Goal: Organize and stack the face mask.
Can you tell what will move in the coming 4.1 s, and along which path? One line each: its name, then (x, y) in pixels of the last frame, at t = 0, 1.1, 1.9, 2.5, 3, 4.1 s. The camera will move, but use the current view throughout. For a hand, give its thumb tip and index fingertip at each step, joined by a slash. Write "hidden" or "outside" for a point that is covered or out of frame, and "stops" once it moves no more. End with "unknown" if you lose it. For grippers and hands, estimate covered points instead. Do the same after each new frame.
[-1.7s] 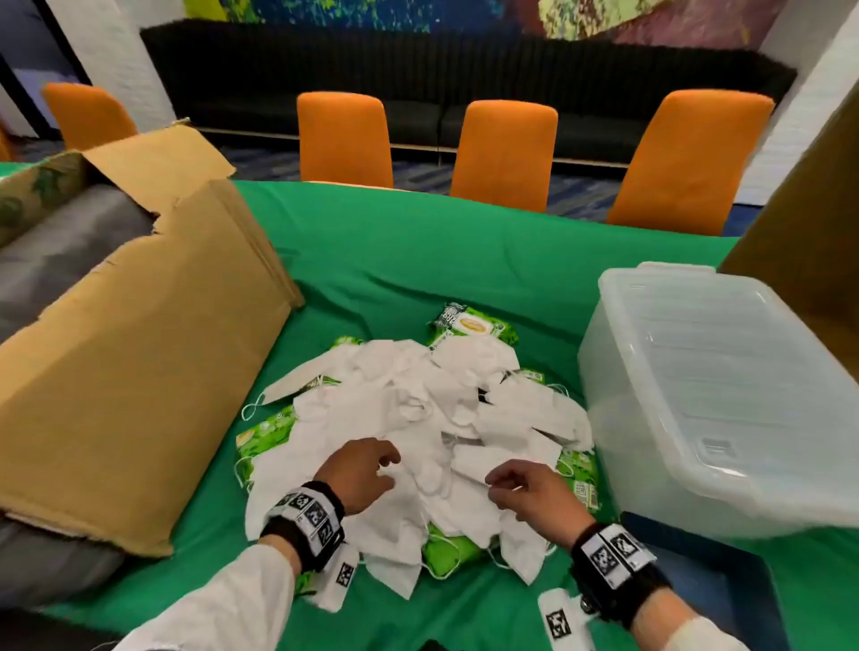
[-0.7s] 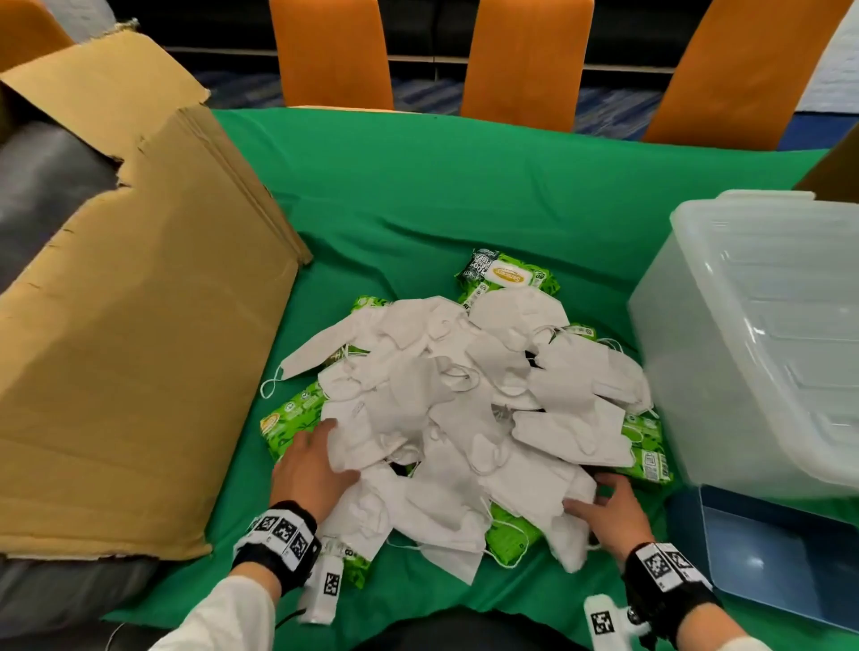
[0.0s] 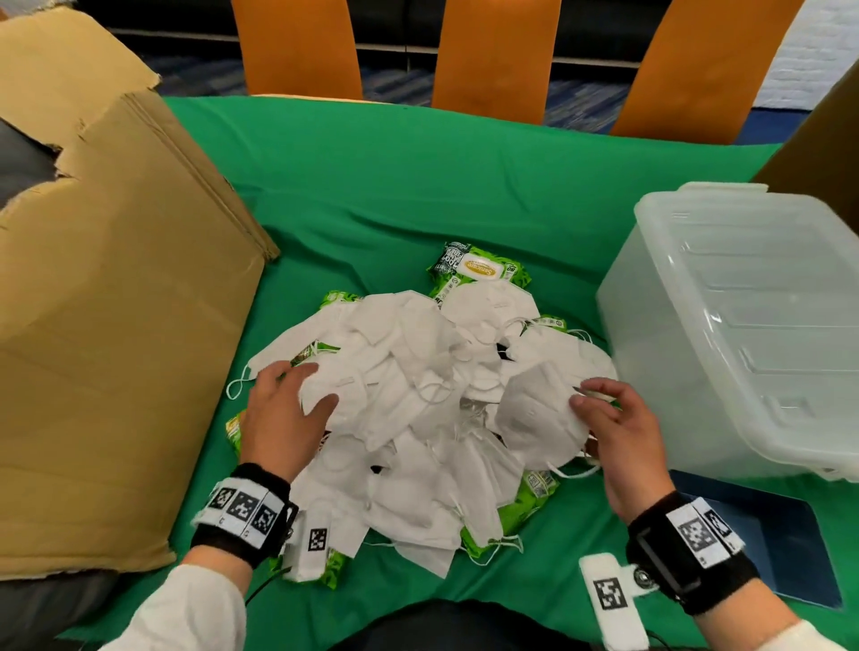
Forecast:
white folded face mask: hidden (402, 448) (365, 348) (463, 437) (432, 426) (476, 464)
white folded face mask: hidden hidden (467, 394) (471, 432) (441, 421) (479, 459)
left hand: (332, 398)/(318, 372) (380, 421)/(388, 426) (331, 350)/(340, 326) (463, 422)/(464, 390) (427, 399)/(426, 385) (439, 439)/(458, 405)
right hand: (573, 401)/(581, 388) (517, 483)/(525, 478) (513, 428)/(507, 398) (486, 410)/(496, 390) (477, 452)/(480, 458) (512, 439)/(563, 470)

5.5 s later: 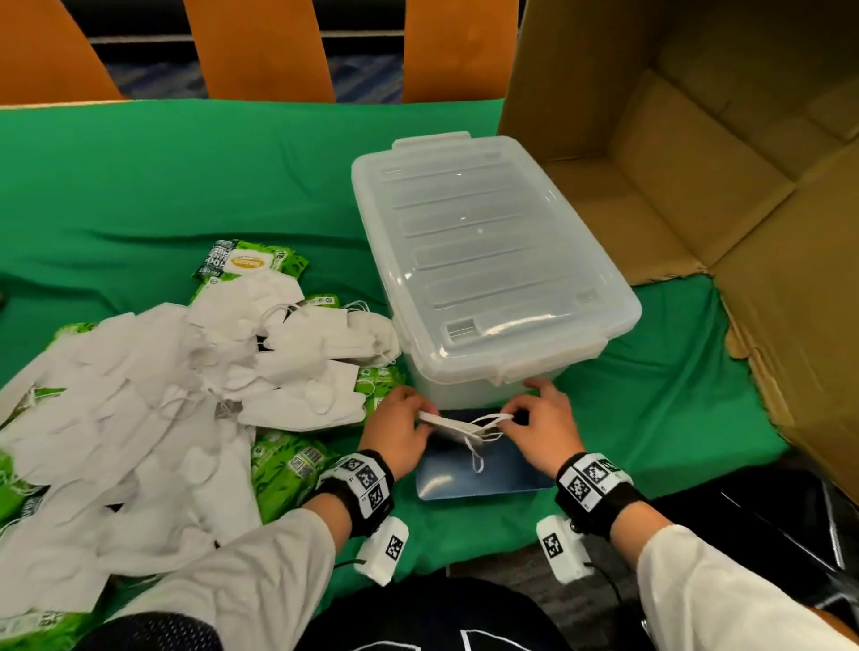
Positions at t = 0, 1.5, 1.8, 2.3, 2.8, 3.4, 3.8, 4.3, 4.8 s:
blue plastic tray: (481, 463) (398, 513) stops
white folded face mask: (456, 428) (358, 462) (365, 462) (366, 470) (364, 470) (366, 475) (356, 480) stops
white folded face mask: (456, 425) (348, 461) (357, 460) (359, 468) (356, 468) (356, 473) (342, 477) stops
white folded face mask: hidden hidden hidden hidden hidden (288, 353) (288, 353) (287, 369) (239, 324)
left hand: (430, 423)/(437, 417) (313, 469)/(322, 459) (315, 467)/(327, 460) (341, 479)/(348, 450) (322, 467)/(333, 453) (325, 470)/(331, 453) (232, 472)/(234, 459) (149, 533)/(128, 514) (133, 450)/(139, 432)
right hand: (501, 427)/(501, 424) (404, 448)/(401, 449) (410, 448)/(410, 447) (390, 497)/(369, 436) (388, 463)/(389, 462) (388, 464)/(372, 431) (349, 382)/(355, 361) (340, 380)/(342, 365) (316, 315)/(324, 304)

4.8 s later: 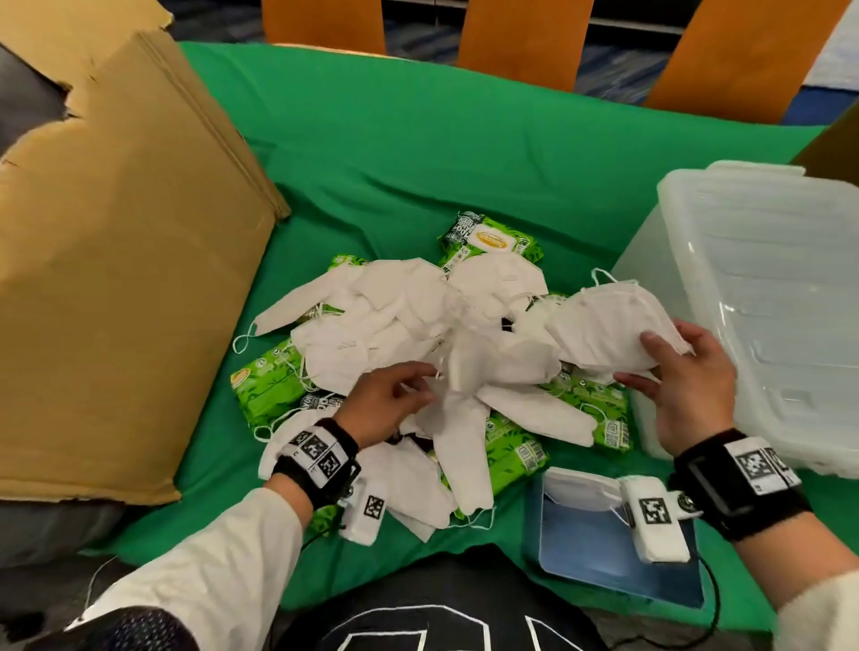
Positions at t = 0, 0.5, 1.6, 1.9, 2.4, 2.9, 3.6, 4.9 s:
white folded face mask: (612, 328) (531, 419) (507, 423) (496, 391) (473, 403) (517, 397) (492, 402) (459, 428)
white folded face mask: (331, 352) (331, 352) (340, 346) (405, 328) (465, 396) (432, 334) (483, 422) (454, 430)
left hand: (429, 394)/(435, 380) (385, 410)/(379, 374) (343, 336)/(332, 342) (397, 324)/(405, 321) (462, 386)/(472, 372) (399, 327)/(394, 309) (471, 406)/(466, 374) (439, 409)/(447, 377)
right hand: (647, 333)/(660, 325) (554, 393)/(552, 379) (537, 399)/(532, 400) (533, 383)/(524, 376) (489, 388)/(496, 379) (539, 394)/(536, 387) (510, 391)/(507, 378) (518, 432)/(514, 437)

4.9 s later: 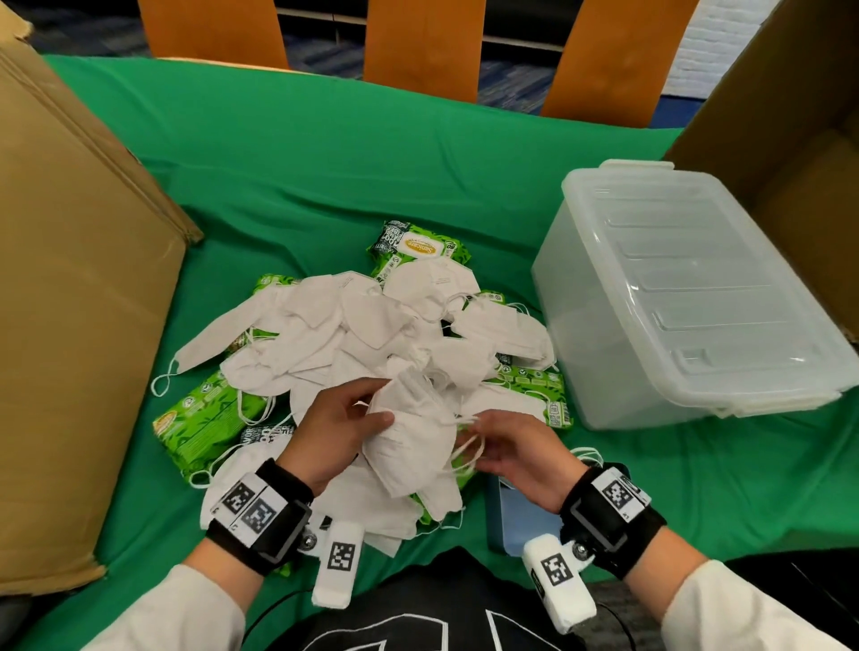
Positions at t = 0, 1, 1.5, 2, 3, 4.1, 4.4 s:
white folded face mask: (516, 474) (516, 474) (516, 474) (524, 472) (542, 468) (550, 476) (547, 487)
white folded face mask: hidden hidden hidden hidden (569, 472) (576, 479) (573, 490)
white folded face mask: (415, 432) (543, 448) (562, 424) (566, 477) (551, 471) (556, 477) (552, 488)
white folded face mask: (409, 436) (559, 455) (584, 433) (592, 486) (570, 479) (577, 485) (573, 496)
left hand: (392, 418)/(396, 385) (528, 437)/(534, 426) (550, 419)/(559, 405) (556, 464)/(566, 452) (544, 468)/(548, 459) (554, 474)/(554, 432) (553, 485)/(554, 453)
right hand: (472, 427)/(468, 432) (571, 460)/(561, 435) (607, 439)/(596, 434) (627, 469)/(609, 438) (576, 496)/(569, 458) (607, 483)/(612, 470) (605, 475)/(609, 476)

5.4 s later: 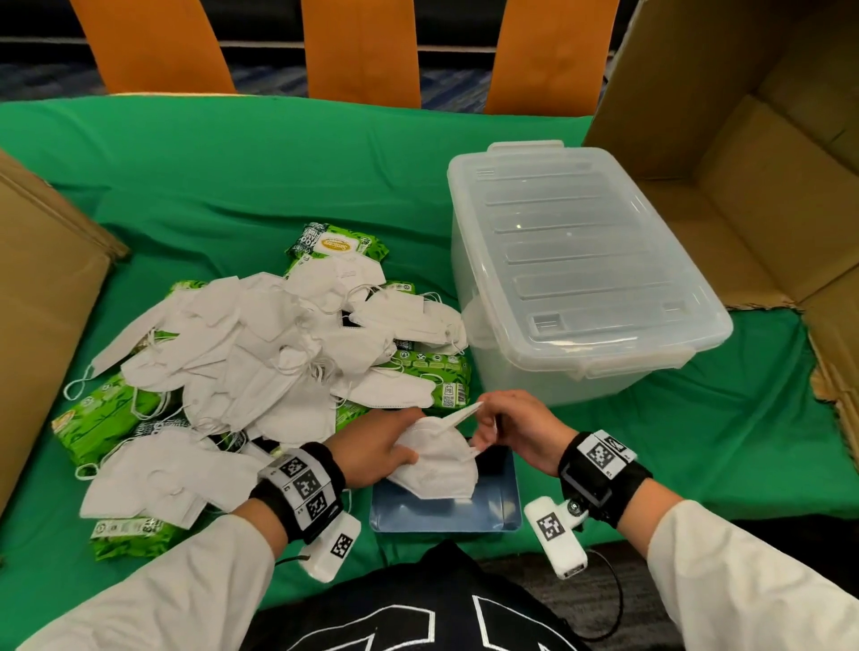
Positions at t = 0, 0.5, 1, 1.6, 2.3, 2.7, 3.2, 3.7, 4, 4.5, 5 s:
white folded face mask: (435, 458) (444, 450) (432, 452) (434, 451) (418, 487) (418, 487) hidden hidden hidden hidden hidden
white folded face mask: (435, 455) (443, 447) (432, 448) (433, 448) (412, 465) hidden hidden hidden hidden hidden hidden
white folded face mask: (435, 458) (444, 451) (433, 453) (434, 453) (420, 495) (420, 495) hidden hidden hidden hidden hidden
white folded face mask: (434, 460) (442, 454) (431, 457) (432, 454) (410, 503) hidden hidden hidden hidden hidden hidden
white folded face mask: hidden hidden hidden (388, 311) (388, 311) (388, 311) (388, 311) (379, 334) (357, 303) (261, 215) (313, 316)
white folded face mask: hidden hidden hidden hidden hidden (424, 319) (424, 319) (418, 323) (408, 294) (353, 283) (340, 316)
stack of white face masks: (435, 458) (445, 450) (436, 452) (436, 453) (429, 490) stops
left hand: (417, 451)/(424, 420) (399, 462)/(419, 442) (404, 451)/(421, 429) (418, 451)/(422, 429) (393, 398)/(393, 384) (350, 303)/(355, 299) (375, 290)/(393, 277) (371, 330)/(379, 319) (351, 299)/(351, 291) (262, 209)/(256, 209) (305, 332)/(306, 317)
right hand: (472, 411)/(486, 421) (469, 445)/(477, 437) (474, 437)/(480, 440) (453, 428)/(445, 437) (440, 356)/(439, 343) (425, 314)/(436, 308) (439, 317)/(450, 307) (422, 328)/(431, 318) (417, 296)/(427, 289) (382, 264)/(382, 268) (354, 322)/(353, 307)

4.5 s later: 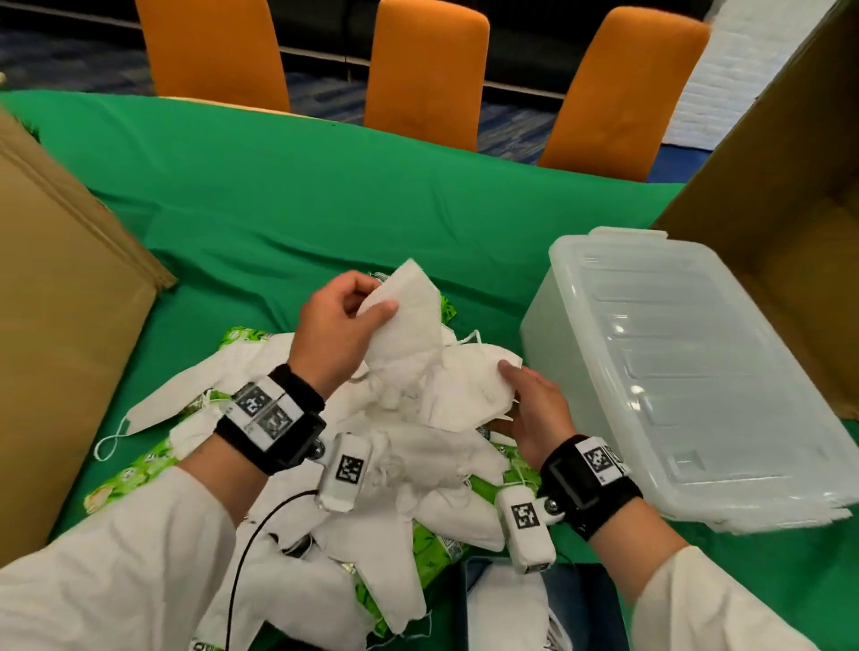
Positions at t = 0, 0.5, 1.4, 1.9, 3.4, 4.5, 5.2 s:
white folded face mask: (401, 318) (460, 452) (416, 534) (393, 538) (433, 509) (440, 543) (432, 519)
white folded face mask: (470, 385) (482, 448) (428, 526) (420, 521) (443, 504) (444, 536) (435, 511)
stack of white face masks: (507, 611) (507, 611) (507, 611) (507, 611) (507, 611) (490, 626) (522, 605)
left hand: (392, 302)/(384, 300) (444, 467)/(445, 448) (430, 494)/(427, 475) (386, 528)/(352, 510) (419, 554)/(418, 501) (410, 556)/(413, 532) (401, 535)/(402, 504)
right hand: (499, 364)/(494, 365) (487, 449)/(483, 427) (447, 437)/(417, 458) (432, 512)/(428, 487) (472, 495)/(461, 465) (505, 608)/(468, 579) (526, 616)/(524, 581)

